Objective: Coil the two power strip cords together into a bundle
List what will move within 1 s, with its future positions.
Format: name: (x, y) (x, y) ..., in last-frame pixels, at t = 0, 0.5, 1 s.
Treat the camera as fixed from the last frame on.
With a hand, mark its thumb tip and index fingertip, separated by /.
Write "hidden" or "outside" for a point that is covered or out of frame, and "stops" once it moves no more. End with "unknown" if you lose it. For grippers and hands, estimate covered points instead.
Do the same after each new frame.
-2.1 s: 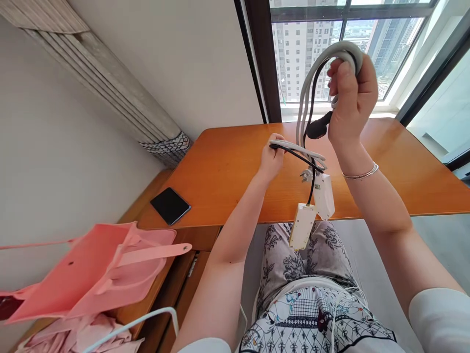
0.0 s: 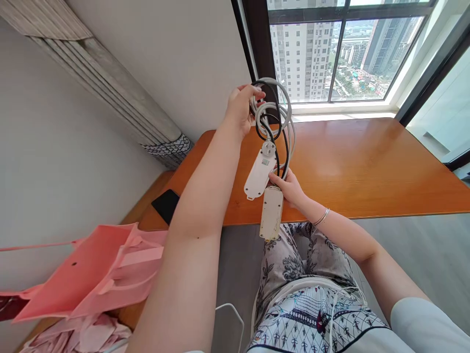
bundle of power strips with grey and black cords: (270, 152) (274, 176) (274, 179)
left hand: (259, 92)/(252, 90) (281, 165)/(270, 157) (285, 194)/(277, 169)
right hand: (267, 173)/(274, 170) (276, 165)/(280, 169) (279, 175)/(288, 181)

